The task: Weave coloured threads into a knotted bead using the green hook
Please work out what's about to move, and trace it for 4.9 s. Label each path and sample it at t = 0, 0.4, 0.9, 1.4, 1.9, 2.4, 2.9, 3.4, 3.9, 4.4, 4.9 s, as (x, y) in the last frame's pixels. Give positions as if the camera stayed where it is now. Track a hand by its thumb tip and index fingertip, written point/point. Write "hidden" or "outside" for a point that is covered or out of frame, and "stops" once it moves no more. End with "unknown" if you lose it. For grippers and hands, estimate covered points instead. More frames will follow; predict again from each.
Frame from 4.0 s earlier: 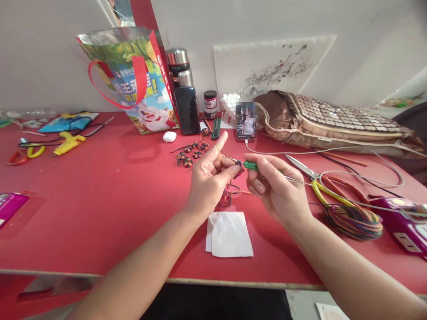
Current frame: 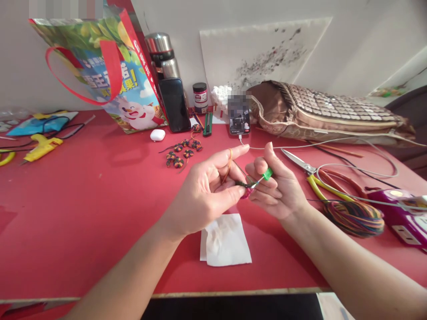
green-handled crochet hook: (269, 172) (276, 169) (278, 168) (280, 167) (284, 168) (283, 170) (282, 170) (280, 173) (277, 171) (259, 183) (252, 187)
multicoloured knotted thread bead: (246, 189) (245, 190) (241, 186) (239, 183) (235, 180) (234, 178) (233, 177) (231, 176) (235, 175) (227, 168) (231, 174)
left hand: (255, 191)/(251, 147) (253, 190)/(248, 146) (249, 187)/(243, 147) (246, 187)/(238, 145) (240, 182)/(239, 148) (237, 180)/(234, 143) (235, 179)/(231, 142) (236, 179)/(232, 146) (241, 175)/(231, 138) (234, 162)/(208, 123) (243, 171)/(215, 130)
right hand: (265, 144)/(262, 171) (273, 132)/(267, 168) (275, 131)/(265, 168) (283, 127)/(267, 167) (282, 131)/(270, 166) (273, 135)/(264, 165) (274, 137)/(262, 167) (271, 141)/(257, 167) (279, 134)/(254, 164) (250, 177)/(237, 165) (242, 179)/(228, 167)

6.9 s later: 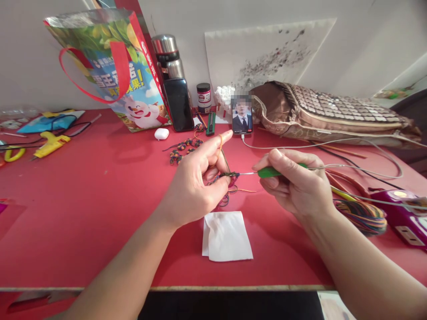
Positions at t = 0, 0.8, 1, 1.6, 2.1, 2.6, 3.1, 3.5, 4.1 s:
green-handled crochet hook: (282, 170) (276, 178) (269, 186) (252, 196) (269, 195) (287, 172) (282, 171) (266, 165) (267, 170)
multicoloured knotted thread bead: (232, 178) (226, 175) (224, 174) (227, 168) (223, 165) (231, 172) (240, 176) (239, 164) (236, 166)
left hand: (234, 179)/(235, 133) (221, 176)/(228, 135) (222, 177)/(225, 136) (235, 166)/(221, 135) (224, 164)/(225, 120) (234, 172)/(241, 128) (243, 172)/(246, 131) (241, 163)/(233, 122) (247, 162)/(225, 118)
right hand: (267, 150)/(257, 167) (255, 158)/(249, 176) (248, 169)/(243, 188) (230, 184)/(224, 170) (244, 180)/(230, 181) (261, 155)/(258, 170) (268, 152)/(260, 169) (268, 145)/(252, 153) (253, 162)/(248, 160)

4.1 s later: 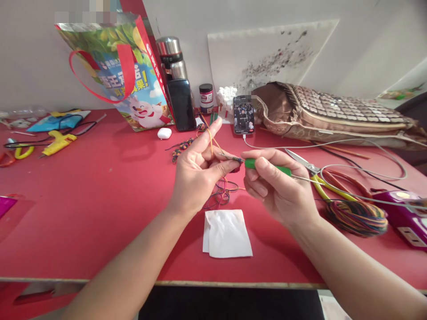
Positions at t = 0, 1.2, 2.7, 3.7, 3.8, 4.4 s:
green-handled crochet hook: (266, 167) (263, 180) (260, 173) (276, 173) (279, 173) (290, 174)
multicoloured knotted thread bead: (236, 164) (235, 167) (230, 164) (229, 166) (228, 165) (230, 173)
left hand: (247, 160)/(226, 117) (252, 163)/(212, 119) (238, 165)/(216, 116) (238, 165)/(222, 111) (237, 166)/(221, 109) (239, 179)/(231, 118)
right hand: (252, 160)/(248, 158) (242, 167)/(230, 168) (252, 167)/(242, 158) (263, 165)/(255, 159) (265, 164)/(258, 159) (275, 167)/(267, 165)

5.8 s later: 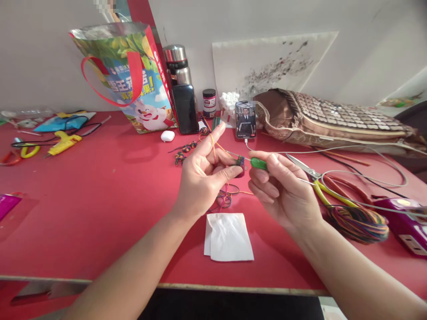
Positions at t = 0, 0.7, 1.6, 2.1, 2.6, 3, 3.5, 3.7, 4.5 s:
green-handled crochet hook: (267, 167) (262, 177) (273, 185) (266, 178) (263, 172) (263, 173) (263, 174) (264, 167) (275, 170)
multicoloured knotted thread bead: (240, 166) (234, 169) (243, 170) (239, 167) (238, 165) (236, 165) (239, 164) (238, 166) (242, 176)
left hand: (250, 164)/(227, 122) (246, 165)/(221, 124) (250, 168)/(228, 128) (246, 165)/(223, 127) (240, 163)/(220, 125) (237, 162)/(216, 129) (242, 162)/(225, 127) (241, 163)/(230, 130) (245, 174)/(230, 130)
right hand: (265, 155)/(252, 157) (247, 171)/(243, 165) (251, 172)/(246, 157) (254, 172)/(243, 161) (251, 164)/(248, 157) (251, 168)/(246, 160) (252, 167)/(248, 158) (265, 153)/(250, 158) (276, 146)/(258, 166)

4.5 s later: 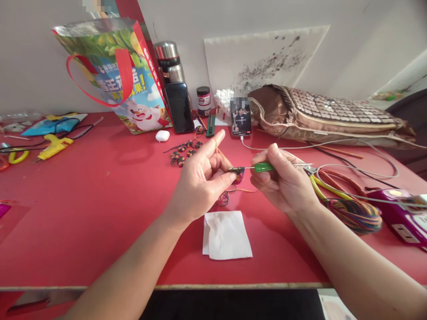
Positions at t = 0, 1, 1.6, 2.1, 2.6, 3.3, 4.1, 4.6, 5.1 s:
green-handled crochet hook: (270, 166) (275, 167) (266, 175) (279, 177) (277, 168) (288, 167) (273, 169) (271, 166) (275, 168)
multicoloured knotted thread bead: (238, 174) (242, 182) (235, 180) (241, 173) (243, 170) (256, 178) (244, 172) (239, 169) (240, 168)
left hand: (240, 172)/(225, 128) (244, 181)/(246, 140) (244, 183)/(237, 145) (252, 177)/(235, 130) (249, 170)/(242, 135) (240, 150)/(223, 181) (256, 175)/(248, 147) (252, 176)/(245, 148) (252, 173)/(239, 144)
right hand: (270, 142)/(254, 163) (276, 134)/(261, 168) (252, 171)/(238, 160) (246, 174)/(243, 166) (258, 160)/(249, 162) (274, 157)/(261, 165) (261, 159)/(253, 160) (270, 146)/(255, 161) (272, 152)/(256, 164)

